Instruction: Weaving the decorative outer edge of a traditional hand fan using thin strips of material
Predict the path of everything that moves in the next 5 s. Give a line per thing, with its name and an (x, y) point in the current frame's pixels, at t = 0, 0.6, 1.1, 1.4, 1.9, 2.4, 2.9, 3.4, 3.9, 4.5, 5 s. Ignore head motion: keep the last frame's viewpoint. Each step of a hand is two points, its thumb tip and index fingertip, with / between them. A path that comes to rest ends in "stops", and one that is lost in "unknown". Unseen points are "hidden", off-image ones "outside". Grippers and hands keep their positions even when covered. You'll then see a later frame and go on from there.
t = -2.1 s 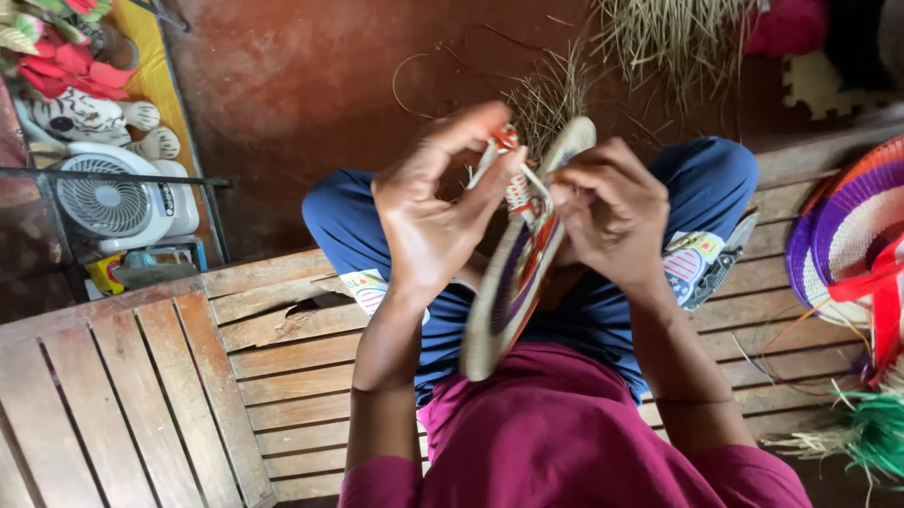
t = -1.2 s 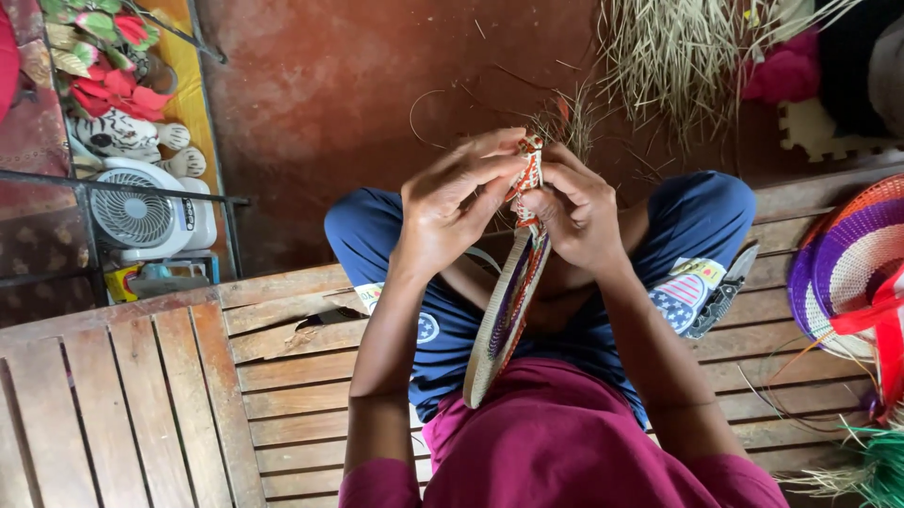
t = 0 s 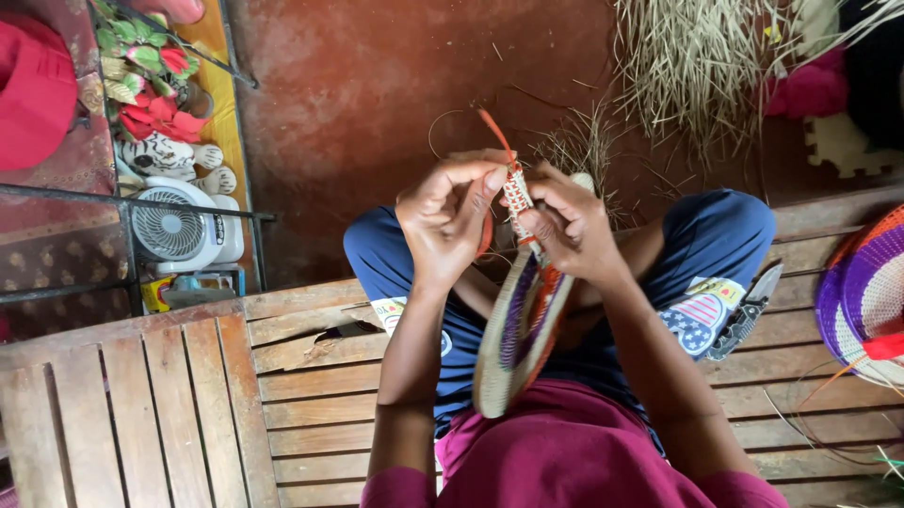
round woven hand fan: (527, 306) (518, 305) (507, 310) (506, 305) (503, 311) (506, 310) (509, 312) (510, 312) (508, 314) (508, 313) (501, 315)
long orange weaving strip: (496, 134) (359, 109) (293, 188) (302, 143) (311, 166) (318, 136) (319, 165) (328, 149) (339, 174) (351, 106) (380, 132)
left hand: (499, 169)/(503, 166) (472, 207)/(448, 154) (463, 190)/(466, 184) (470, 188)/(470, 184) (489, 189)/(484, 184) (493, 192)/(487, 187) (501, 191)/(494, 185) (494, 191)/(487, 186) (493, 194)/(488, 186) (495, 177)/(462, 216) (481, 206)/(476, 219)
right hand: (519, 211)/(509, 209) (490, 214)/(484, 213) (494, 209)/(480, 208) (527, 205)/(528, 168) (509, 214)/(491, 200) (516, 214)/(500, 208) (526, 215)/(502, 206) (517, 196)/(503, 203) (533, 203)/(502, 215) (496, 202)/(496, 210) (494, 204)/(485, 211)

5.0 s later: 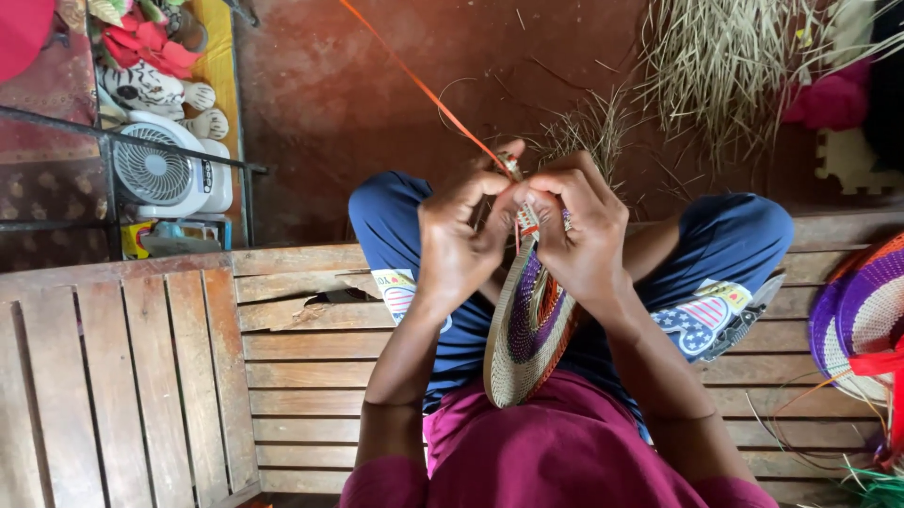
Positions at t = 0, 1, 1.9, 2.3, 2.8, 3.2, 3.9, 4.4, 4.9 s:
round woven hand fan: (531, 303) (529, 298) (534, 297) (533, 296) (539, 297) (542, 294) (543, 288) (539, 294) (547, 295)
long orange weaving strip: (424, 87) (415, 73) (422, 78) (370, 54) (445, 80) (453, 89) (404, 91) (362, 110) (397, 84)
left hand: (524, 184)/(517, 198) (512, 151)/(500, 152) (521, 158)/(508, 154) (520, 155)/(510, 154) (526, 165)/(517, 160) (526, 165)/(522, 173) (524, 169)/(513, 128) (528, 169)/(530, 157) (538, 182)/(500, 149)
right hand: (535, 183)/(525, 190) (554, 169)/(521, 176) (578, 172)/(527, 177) (573, 185)/(535, 188) (559, 183)/(537, 190) (523, 197)/(543, 185) (543, 228)/(544, 233) (581, 208)/(553, 173) (587, 198)/(554, 172)

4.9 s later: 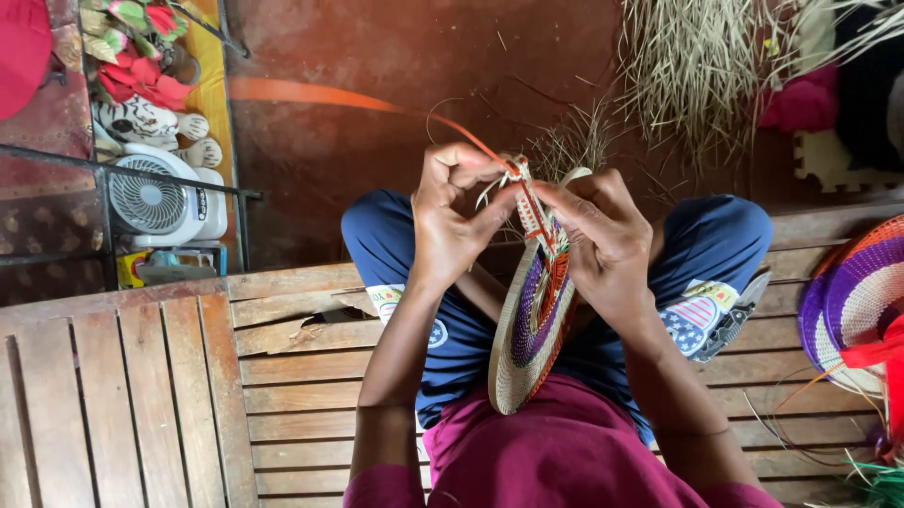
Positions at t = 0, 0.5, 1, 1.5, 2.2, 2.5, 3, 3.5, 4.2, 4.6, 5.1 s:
round woven hand fan: (534, 299) (531, 302) (531, 300) (532, 304) (526, 295) (526, 294) (531, 285) (523, 287) (513, 283) stops
long orange weaving strip: (381, 106) (351, 119) (348, 127) (363, 108) (321, 141) (364, 108) (368, 101) (339, 129) (353, 121) stops
left hand: (520, 191)/(481, 162) (513, 183)/(514, 158) (518, 186)/(517, 164) (502, 192)/(499, 166) (486, 172)/(492, 155) (523, 205)/(506, 210) (515, 212)/(511, 215) (482, 194)/(468, 194) (480, 196)/(469, 194) stops
right hand: (566, 205)/(533, 181) (550, 212)/(527, 185) (563, 213)/(527, 186) (543, 203)/(514, 201) (544, 189)/(513, 193) (533, 190)/(515, 192) (531, 189)/(517, 187) (514, 197)/(497, 196) (508, 198)/(492, 200) (514, 205)/(497, 204) (530, 215)/(520, 215)

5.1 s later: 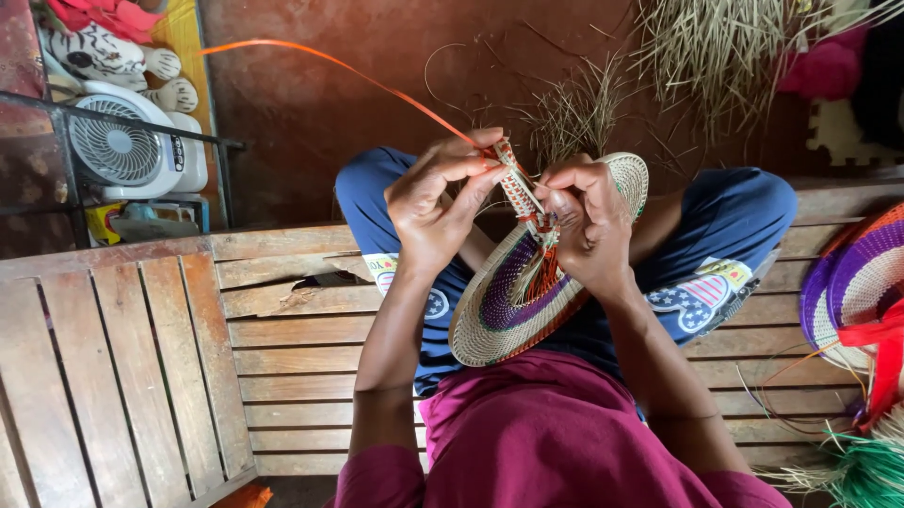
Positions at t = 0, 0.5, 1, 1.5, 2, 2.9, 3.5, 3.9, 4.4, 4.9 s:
long orange weaving strip: (353, 69) (353, 65) (348, 73) (359, 70) (367, 73) (335, 126) (426, 191) (344, 122) (332, 157) (359, 103)
left hand: (509, 167)/(498, 169) (501, 166)/(493, 169) (507, 169)/(493, 169) (511, 170)/(499, 168) (510, 164)/(482, 112) (519, 164)/(513, 139) (528, 166)/(523, 145) (517, 174)/(514, 151) (512, 176)/(515, 158) (537, 208)/(524, 211)
right hand: (557, 187)/(546, 188) (563, 185)/(552, 183) (558, 188)/(549, 175) (518, 176)/(512, 175) (527, 215)/(525, 220) (558, 195)/(531, 169) (570, 199)/(538, 171) (560, 177)/(533, 176) (544, 182)/(538, 189) (547, 176)/(538, 181)

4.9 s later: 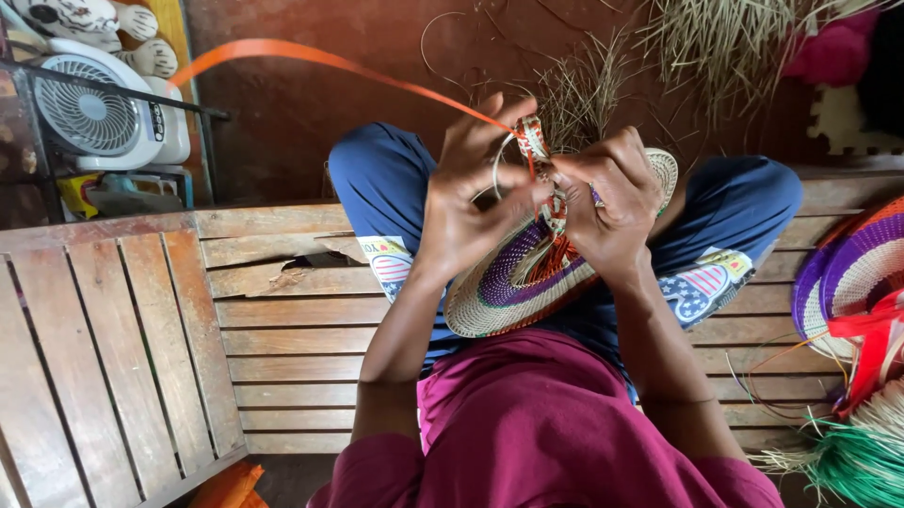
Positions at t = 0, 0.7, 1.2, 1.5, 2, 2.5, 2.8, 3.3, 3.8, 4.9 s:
round woven hand fan: (554, 247) (549, 243) (552, 243) (553, 245) (556, 244) (560, 246) (563, 244) (607, 239) (658, 252) (749, 227)
long orange weaving strip: (360, 71) (333, 74) (340, 58) (343, 55) (357, 49) (364, 46) (363, 48) (421, 109) (473, 116) (679, 90)
left hand: (549, 192)/(535, 195) (541, 177)/(536, 174) (513, 149)/(500, 149) (513, 155)/(503, 150) (523, 152)/(515, 144) (536, 147)/(525, 143) (534, 144)/(521, 144) (518, 161)/(498, 154) (557, 167)/(530, 118) (722, 118)/(675, 91)
right hand: (563, 158)/(553, 164) (546, 157)/(542, 163) (546, 156)/(540, 160) (546, 157)/(542, 163) (553, 169)/(546, 172) (602, 161)/(619, 123) (598, 168)/(577, 144) (562, 182)/(549, 182) (665, 221)/(642, 209) (874, 217)/(876, 192)

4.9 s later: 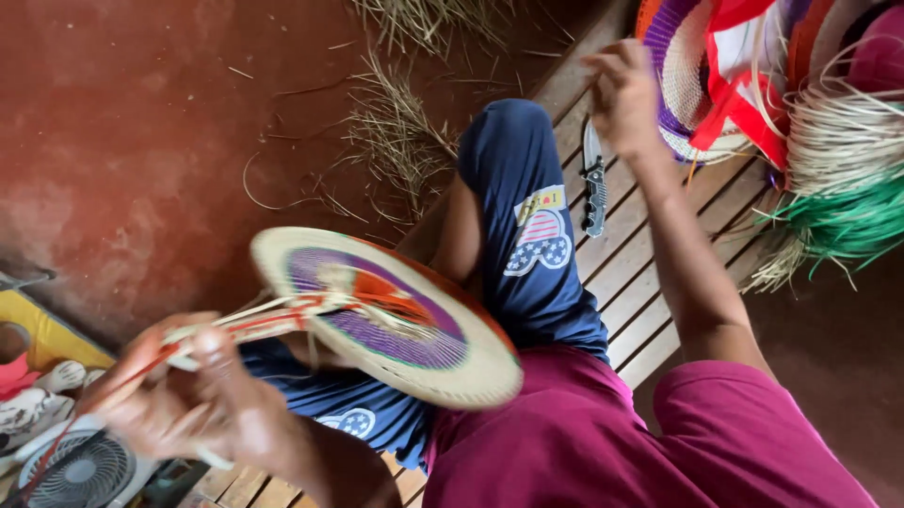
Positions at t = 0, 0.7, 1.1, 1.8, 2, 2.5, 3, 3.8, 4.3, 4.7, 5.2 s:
round woven hand fan: (379, 313) (343, 467) (345, 468) (307, 500) (311, 496) (311, 498) outside outside (296, 507) outside (310, 495)
long orange weaving strip: (106, 395) outside (177, 305) (41, 488) (1, 450) (43, 312) (59, 282) (254, 425) (228, 360) (78, 390) outside
left hand: (203, 334)/(149, 353) (189, 433)/(152, 423) (162, 414)/(156, 410) (147, 428)/(137, 428) (160, 426)/(134, 429) (153, 434)/(127, 435) (145, 441)/(125, 444) (159, 432)/(129, 434) (147, 441)/(108, 441) (115, 446)/(103, 444) (137, 427)/(141, 421)
right hand: (601, 79)/(581, 63) (269, 401)/(283, 384) (246, 403)/(266, 399) (149, 432)/(113, 446) (145, 435)/(123, 434) (181, 368)/(188, 372) (171, 389)/(176, 387) (154, 439)/(128, 436) (152, 392)/(145, 393) (58, 439)/(48, 422) (132, 458)/(92, 440)

